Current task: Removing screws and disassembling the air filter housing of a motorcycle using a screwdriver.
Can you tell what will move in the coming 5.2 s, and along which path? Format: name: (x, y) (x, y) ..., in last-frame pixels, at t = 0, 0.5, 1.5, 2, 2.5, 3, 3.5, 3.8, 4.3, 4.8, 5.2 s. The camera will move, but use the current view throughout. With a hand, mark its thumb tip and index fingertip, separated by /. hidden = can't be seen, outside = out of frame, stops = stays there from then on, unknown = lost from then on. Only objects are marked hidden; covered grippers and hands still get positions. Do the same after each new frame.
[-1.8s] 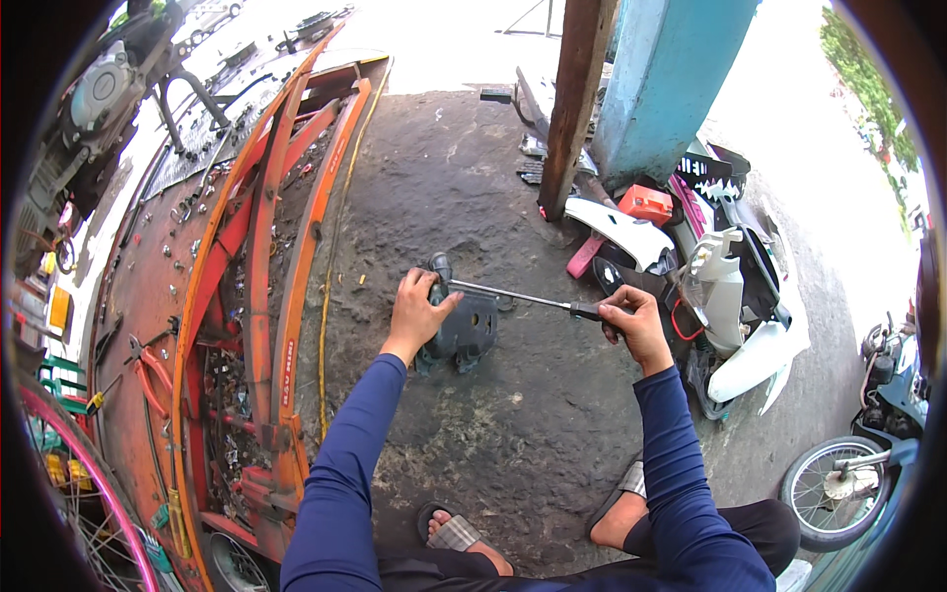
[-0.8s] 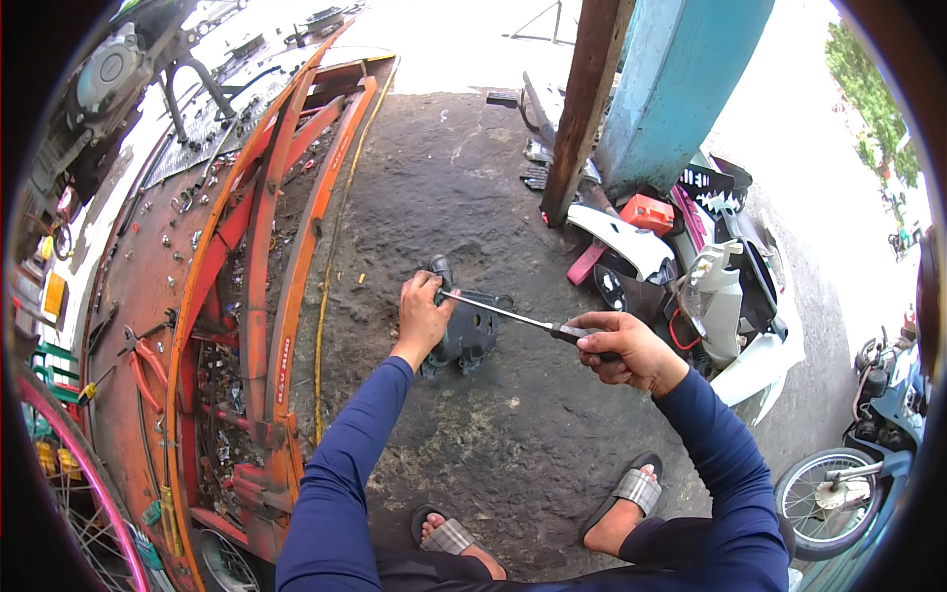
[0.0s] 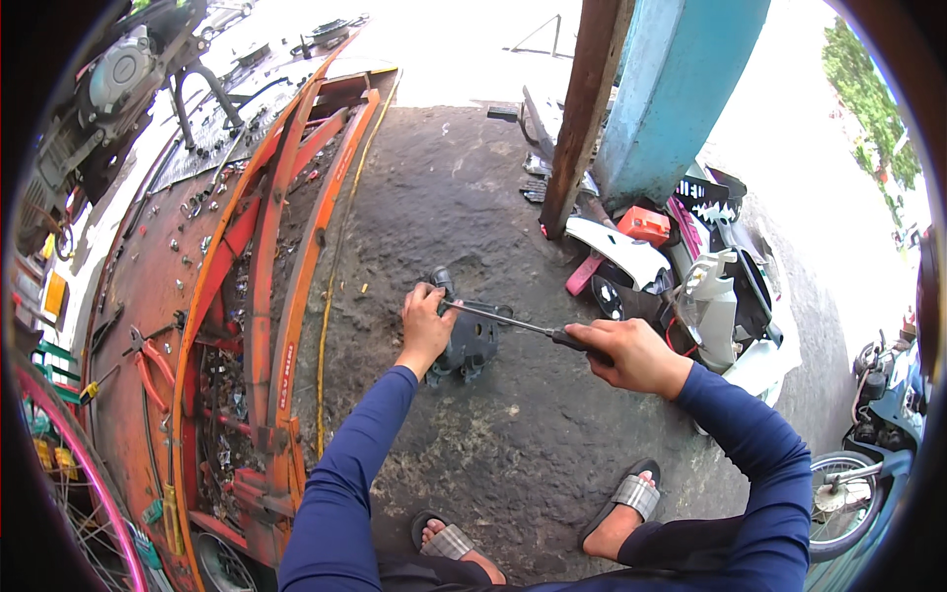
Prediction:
long black-handled screwdriver: (542, 330) (546, 317) (547, 312) (552, 307) (556, 307) stops
right hand: (593, 359)/(577, 326) (594, 334)/(591, 312) (602, 330)/(591, 304) (609, 294)/(604, 282) (621, 304)/(621, 302) (630, 303)/(620, 308) (622, 312)/(628, 299) (626, 311)/(622, 308) (622, 313)/(619, 319) (627, 314)/(619, 305) (637, 312)/(626, 302)

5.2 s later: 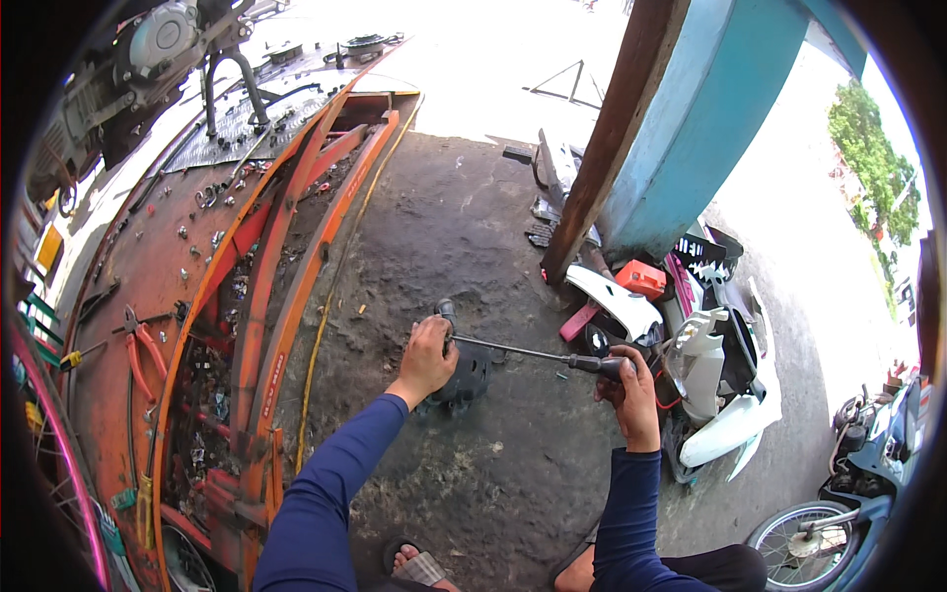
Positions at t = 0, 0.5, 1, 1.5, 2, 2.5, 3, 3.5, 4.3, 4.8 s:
long black-handled screwdriver: (553, 358) (551, 362) (554, 364) (615, 382) (480, 340) (476, 404) (472, 459) (540, 431) (546, 363) (546, 362)
black air filter housing body: (453, 370) (452, 371) (453, 373) (454, 370) (452, 373) (446, 372) (419, 386) (414, 392) (429, 383) (429, 385)
dark gray air filter cover: (473, 369) (471, 369) (472, 372) (475, 368) (470, 379) (471, 369) (438, 392) (437, 398) (454, 380) (455, 379)
left hand: (452, 343)/(449, 325) (452, 345)/(448, 327) (451, 345)/(447, 330) (461, 339)/(454, 332) (465, 348)/(458, 333) (453, 346)/(440, 318) (437, 375)/(428, 334) (457, 375)/(442, 349) (464, 334)/(455, 322) (462, 335)/(459, 324)
right hand: (630, 362)/(619, 353) (622, 362)/(610, 355) (619, 362)/(611, 361) (651, 350)/(654, 354) (463, 340)/(471, 336) (533, 365)/(542, 362) (450, 405)/(458, 400) (545, 375)/(534, 373) (589, 376)/(582, 370) (591, 375)/(582, 369)

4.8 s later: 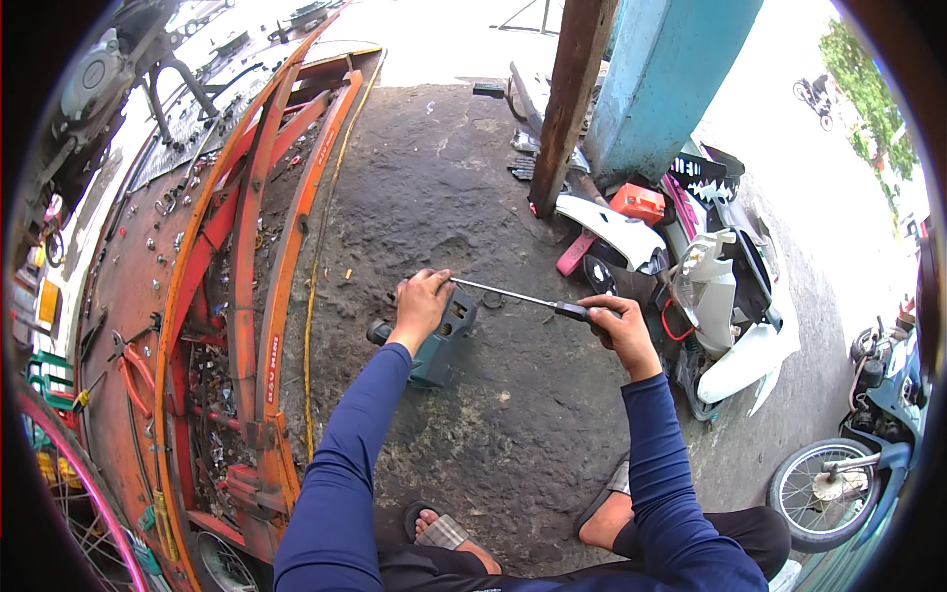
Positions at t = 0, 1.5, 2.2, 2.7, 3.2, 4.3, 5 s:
long black-handled screwdriver: (540, 302) (543, 298) (548, 290) (548, 289) (545, 303) (543, 298) (550, 284)
right hand: (591, 311)/(580, 306) (598, 290)/(590, 290) (572, 317)/(584, 299) (571, 319)/(577, 304) (586, 326)/(590, 311) (584, 312)/(591, 311) (604, 285)/(597, 276)

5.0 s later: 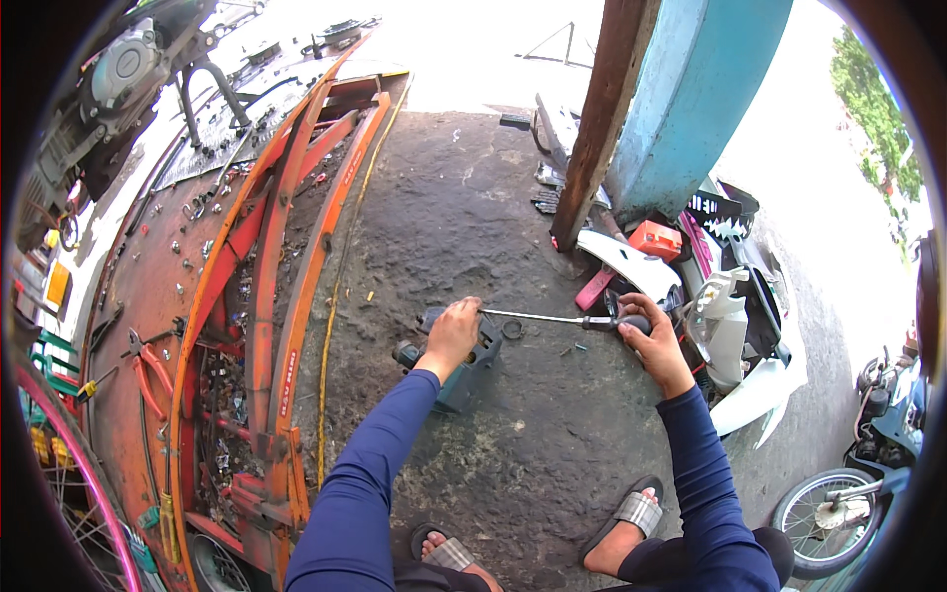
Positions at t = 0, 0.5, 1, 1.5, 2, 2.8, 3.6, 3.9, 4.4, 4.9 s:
long black-handled screwdriver: (570, 320) (568, 329) (565, 327) (566, 326) (603, 363) hidden hidden hidden hidden (548, 419)
left hand: (477, 315)/(478, 302) (475, 318)/(477, 304) (476, 315)/(475, 305) (478, 314)/(474, 305) (481, 319)/(476, 307) (476, 330)/(476, 289) (477, 335)/(479, 303) (477, 328)/(480, 297) (479, 330)/(480, 295) (484, 341)/(477, 300)
right hand: (621, 322)/(615, 313) (623, 335)/(619, 328) (625, 331)/(619, 331) (628, 330)/(624, 324) (589, 342)/(588, 342) (482, 309)/(487, 309) (483, 320)/(491, 315) (484, 318)/(493, 312) (482, 316)/(492, 312) (507, 318)/(515, 320)

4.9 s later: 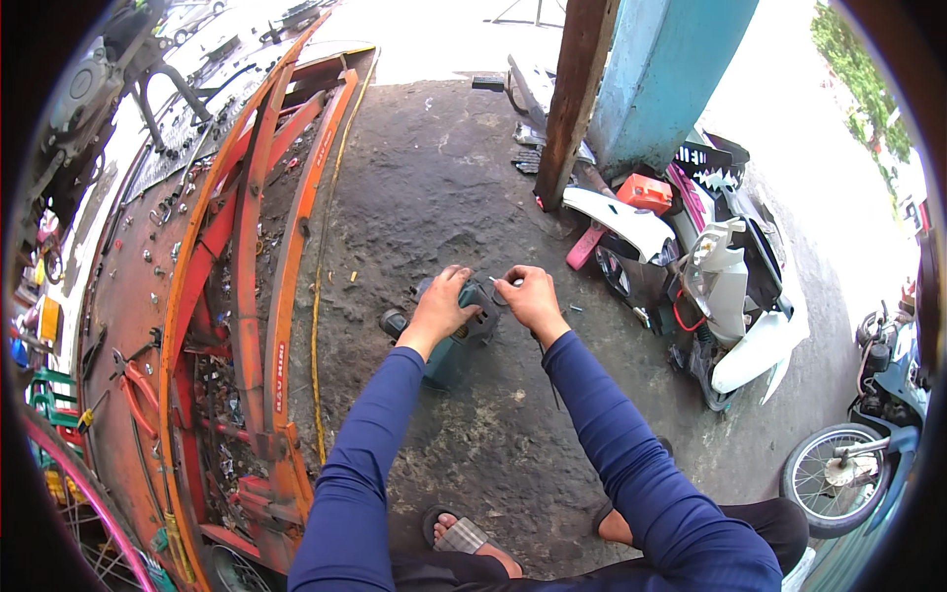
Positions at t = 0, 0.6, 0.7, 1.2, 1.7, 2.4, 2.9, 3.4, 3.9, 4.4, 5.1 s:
long black-handled screwdriver: (552, 385) (557, 364) (562, 385) (512, 405) (523, 400) (522, 380) (522, 367) (521, 363) hidden hidden hidden
black air filter housing body: (438, 340) (402, 342) (404, 350) (441, 349) (464, 342) (467, 341) (473, 338) (470, 342) (467, 342) (464, 341) (441, 340)
dark gray air filter cover: (468, 329) (430, 338) (428, 344) (455, 314) (467, 303) (468, 303) (476, 301) (471, 301) (464, 308) (461, 306) (453, 319)
small metal screw: (494, 280) (526, 301) (531, 305) (558, 324) stops
small metal screw: hidden hidden hidden hidden hidden hidden hidden hidden (538, 304) (552, 305) (573, 306)
left hand: (478, 309)/(467, 267) (423, 298)/(407, 277) (420, 309)/(402, 276) (452, 342)/(432, 305) (478, 320)/(452, 290) (479, 321)/(453, 292) (485, 323)/(459, 292) (481, 322)/(452, 293) (470, 325)/(444, 289) (469, 324)/(443, 283) (436, 281)/(441, 276)
right hand: (500, 282)/(509, 284) (548, 314)/(548, 311) (533, 325)/(532, 325) (463, 305)/(472, 310) (480, 292)/(486, 292) (481, 292)/(488, 291) (482, 289)/(490, 289) (493, 297)/(496, 298) (545, 315)/(554, 308) (554, 306)/(565, 303) (472, 339)/(476, 288)

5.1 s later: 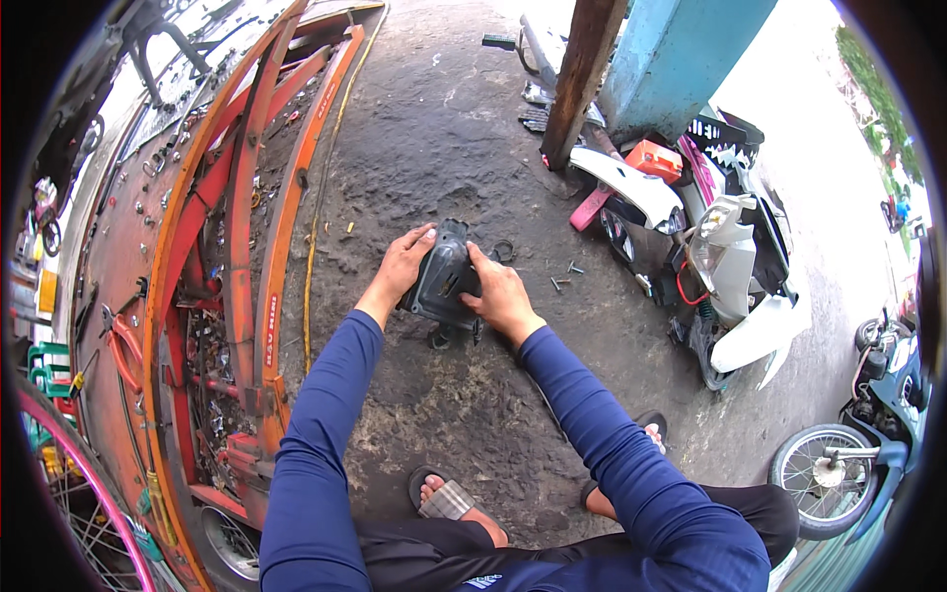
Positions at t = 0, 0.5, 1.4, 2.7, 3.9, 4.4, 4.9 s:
black air filter housing body: (434, 293) (435, 288) (455, 280) (429, 263) (667, 159) (663, 136) (645, 147)
dark gray air filter cover: (447, 272) (457, 275) (600, 298) (603, 307) stops
yellow pleated air filter element: hidden hidden (460, 290) (622, 244) (647, 283) stops
left hand: (431, 232)/(437, 229) (445, 239)/(441, 228) (425, 247)/(420, 238) (369, 229)/(390, 228) (602, 100)/(617, 110) (617, 106)/(613, 110) (607, 117)/(593, 112)
right hand: (466, 293)/(473, 241) (488, 293)/(486, 251) (610, 284)/(616, 264) (624, 278)/(646, 248) (706, 206)/(703, 206) (690, 155)/(691, 160) (688, 160)/(687, 159)

